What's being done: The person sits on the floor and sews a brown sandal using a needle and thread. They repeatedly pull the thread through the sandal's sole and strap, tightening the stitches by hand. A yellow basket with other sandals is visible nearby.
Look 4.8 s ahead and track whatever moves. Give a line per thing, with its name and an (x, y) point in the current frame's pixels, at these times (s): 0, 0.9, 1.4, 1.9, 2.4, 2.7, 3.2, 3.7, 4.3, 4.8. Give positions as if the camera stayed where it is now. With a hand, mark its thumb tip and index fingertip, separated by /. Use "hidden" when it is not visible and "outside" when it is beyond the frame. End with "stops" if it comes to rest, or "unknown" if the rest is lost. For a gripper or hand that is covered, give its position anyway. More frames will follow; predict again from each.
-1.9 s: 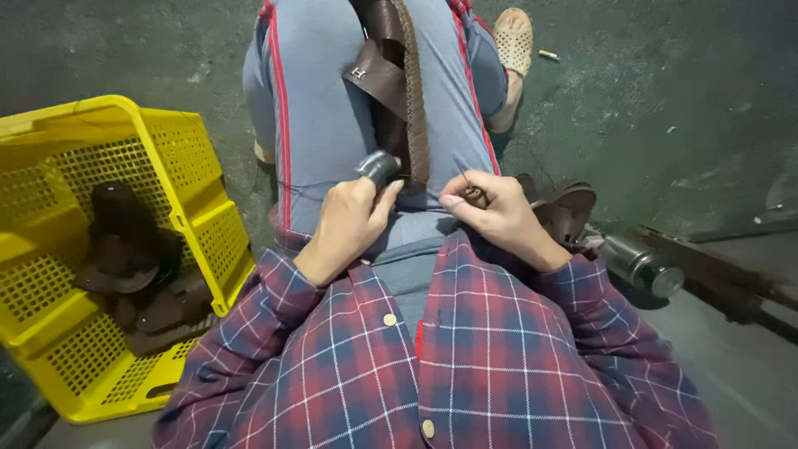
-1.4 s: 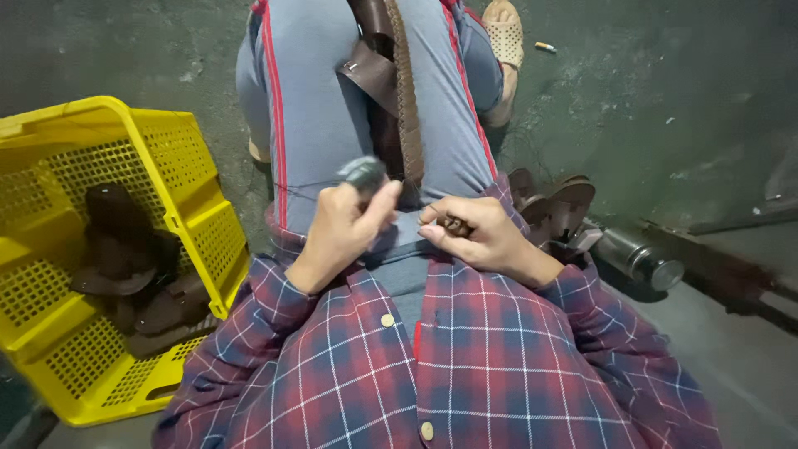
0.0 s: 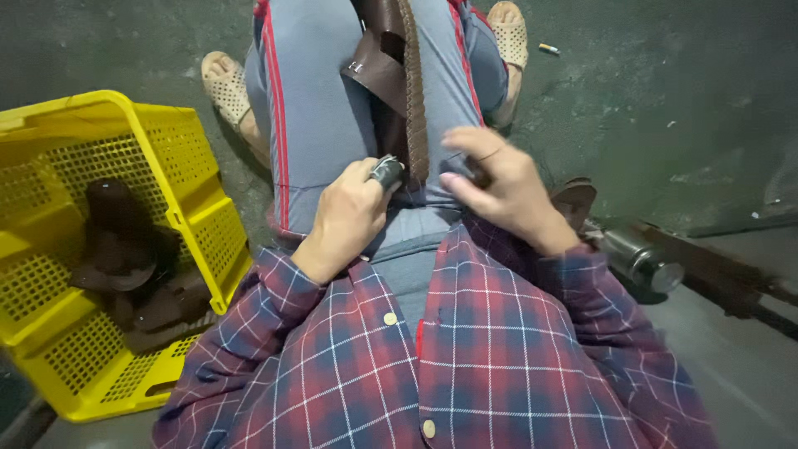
brown leather sandal: (393, 77) (412, 75) (412, 75) (412, 75) (403, 78) (403, 78) (395, 78) (398, 87) stops
wooden-handled sewing awl: (461, 167) (462, 172) (501, 158) (473, 178) (468, 174) (466, 175) (449, 170) (452, 175) (457, 183) (500, 203)
thin dark sewing thread: (434, 187) (462, 124) (531, 155) (323, 186) hidden hidden hidden hidden hidden hidden
left hand: (392, 184)/(390, 177) (412, 5)/(408, 25) (400, 206)/(407, 197) (107, 172)/(75, 185) (412, 201)/(401, 143) (425, 193)/(417, 134) (421, 191)/(408, 137) (392, 216)/(376, 210) (403, 196)/(404, 179) (408, 179)/(403, 159)
right hand: (459, 164)/(456, 137) (430, 184)/(439, 189) (477, 169)/(463, 157) (462, 196)/(440, 169) (459, 191)/(431, 173) (480, 193)/(437, 172) (452, 182)/(425, 170) (452, 188)/(426, 178) (458, 197)/(426, 180) (523, 217)/(482, 192)

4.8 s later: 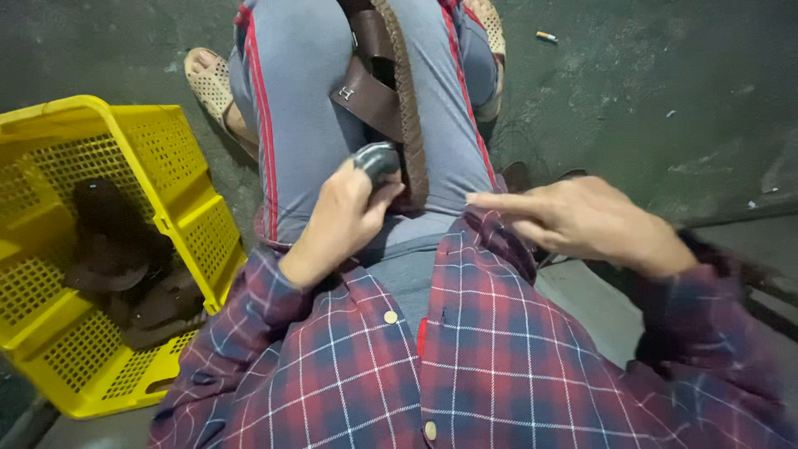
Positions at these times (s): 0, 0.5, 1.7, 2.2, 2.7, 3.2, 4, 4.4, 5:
wooden-handled sewing awl: (489, 210) (451, 215) (459, 184) (462, 189) (455, 181) (463, 189) (462, 188) (460, 182) (446, 195)
thin dark sewing thread: hidden (412, 211) (430, 202) (428, 171) (435, 116) (327, 176) hidden hidden hidden
left hand: (396, 188)/(390, 168) (400, 205)/(399, 213) (400, 196)/(394, 188) (364, 160)/(361, 175) (371, 53)/(374, 68) (264, 162)/(261, 146) (419, 204)/(404, 151) (425, 202)/(410, 151) (388, 222)/(382, 216)
right hand: (512, 224)/(471, 198) (424, 222)/(418, 216) (449, 192)/(448, 159) (434, 211)/(437, 214) (426, 199)/(434, 209) (458, 206)/(431, 176) (462, 202)/(425, 183) (461, 196)/(429, 185) (446, 205)/(420, 198)

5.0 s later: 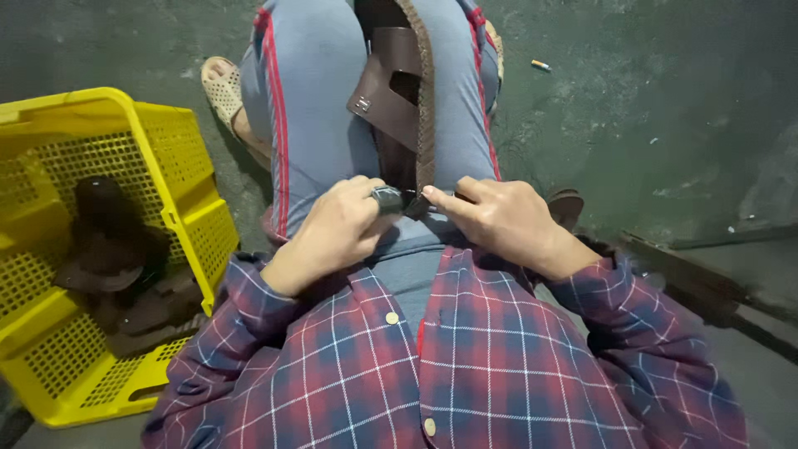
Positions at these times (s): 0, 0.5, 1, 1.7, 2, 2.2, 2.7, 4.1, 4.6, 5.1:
wooden-handled sewing awl: (454, 195) (452, 198) (482, 207) (470, 223) (457, 221) (454, 236) (442, 211) (456, 188) (511, 188) (467, 189)
thin dark sewing thread: hidden hidden (434, 209) (426, 215) (424, 211) (421, 226) (415, 206) (452, 89) (497, 174) (345, 199)
left hand: (397, 218)/(391, 213) (395, 205)/(388, 207) (414, 202)/(414, 181) (411, 210)/(413, 216) (418, 198)/(416, 217) (418, 212)/(414, 222) (395, 200)/(400, 207) (401, 23)/(400, 71) (395, 226)/(402, 216) (169, 173)/(158, 169)
right hand: (453, 204)/(428, 196) (450, 206)/(425, 198) (491, 225)/(449, 202) (445, 227)/(443, 216) (437, 223)/(431, 217) (433, 236)/(430, 231) (447, 213)/(438, 212) (426, 204)/(432, 209) (476, 200)/(469, 192) (459, 209)/(438, 182)

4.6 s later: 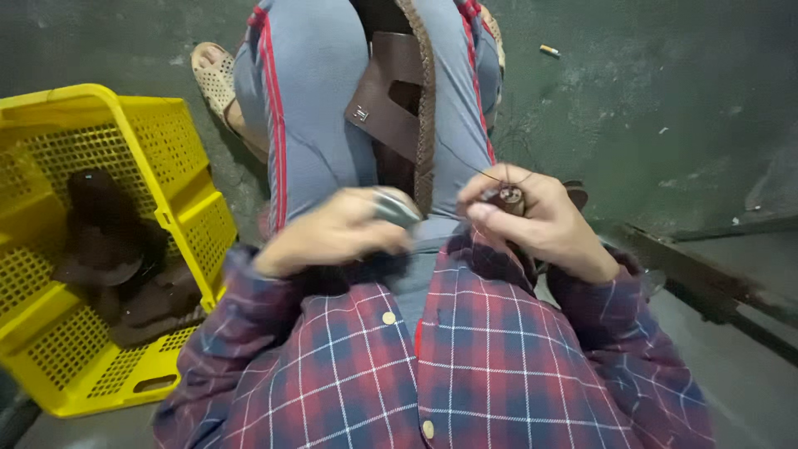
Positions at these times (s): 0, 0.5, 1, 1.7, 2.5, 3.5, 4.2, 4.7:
brown leather sandal: (397, 105) (397, 105) (391, 100) (390, 99) (388, 102) (378, 103) (377, 104) (387, 110)
wooden-handled sewing awl: (506, 198) (463, 193) (459, 194) (451, 186) (445, 195) (438, 192) (442, 196) (487, 221)
thin dark sewing thread: (494, 178) (340, 200) (296, 201) hidden hidden hidden (394, 198) (438, 223)
left hand: (388, 235)/(396, 224) (155, 182)/(144, 179) (413, 216)/(408, 163) (418, 203)/(394, 181) (396, 213)/(385, 200) (375, 207)/(370, 215) (391, 212)/(389, 205) (390, 204)/(387, 202)
right hand: (471, 211)/(463, 201) (455, 214)/(432, 186) (456, 212)/(424, 192) (451, 199)/(423, 190) (442, 211)/(421, 201) (435, 203)/(415, 196) (441, 209)/(409, 197) (492, 243)/(465, 210)

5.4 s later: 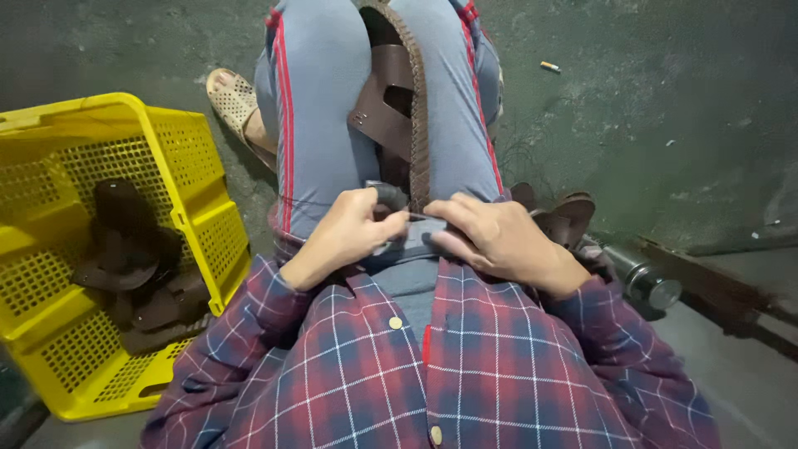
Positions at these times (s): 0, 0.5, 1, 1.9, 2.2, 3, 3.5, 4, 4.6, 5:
wooden-handled sewing awl: (444, 221) (582, 152) (452, 197) (487, 193) (490, 175) (460, 192) (463, 189) (452, 189) (455, 193) (463, 199)
thin dark sewing thread: (419, 217) (461, 185) (421, 207) (468, 174) (332, 165) hidden hidden hidden hidden (422, 210)
left hand: (410, 213)/(407, 216) (384, 194)/(386, 198) (404, 208)/(395, 206) (391, 139)/(403, 138) (260, 143)/(263, 145) (415, 212)/(390, 185) (421, 209)/(395, 190) (392, 204)/(378, 199) (402, 196)/(405, 195) (407, 210)/(408, 186)
right hand: (437, 236)/(427, 217) (595, 113)/(580, 126) (439, 204)/(437, 191) (450, 212)/(453, 214) (466, 184)/(466, 149) (455, 209)/(429, 191) (464, 206)/(431, 192) (445, 201)/(426, 193) (448, 202)/(423, 190) (459, 215)/(428, 201)

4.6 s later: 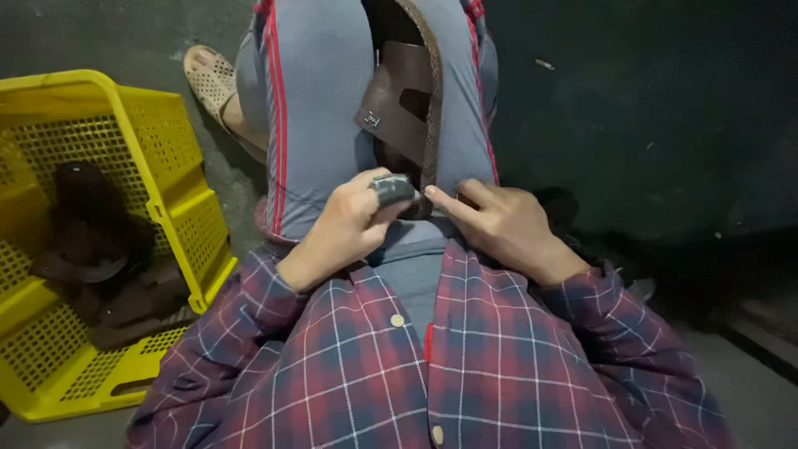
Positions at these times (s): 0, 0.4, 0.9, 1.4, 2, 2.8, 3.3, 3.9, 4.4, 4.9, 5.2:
wooden-handled sewing awl: (461, 197) (471, 205) (494, 222) (459, 221) (693, 138) (472, 199) (470, 189) (472, 197) (472, 191) (466, 190) (458, 191)
thin dark sewing thread: hidden (422, 210) (442, 220) (424, 211) (424, 204) (425, 194) (446, 133) (346, 192) (305, 164) (305, 164) hidden
left hand: (410, 200)/(412, 199) (411, 213)/(412, 188) (407, 216)/(394, 216) (410, 206)/(406, 213) (394, 186)/(396, 181) (388, 142)/(388, 156) (399, 25)/(404, 57) (144, 136)/(110, 125) (422, 213)/(401, 175) (425, 206)/(401, 186) (418, 206)/(393, 191)
right hand: (453, 206)/(429, 193) (466, 222)/(435, 205) (474, 237)/(467, 212) (446, 231)/(438, 214) (719, 129)/(699, 109) (445, 213)/(441, 210) (438, 204)/(443, 212) (464, 217)/(442, 190) (464, 211)/(438, 190) (468, 212)/(436, 189) (457, 207)/(431, 188)

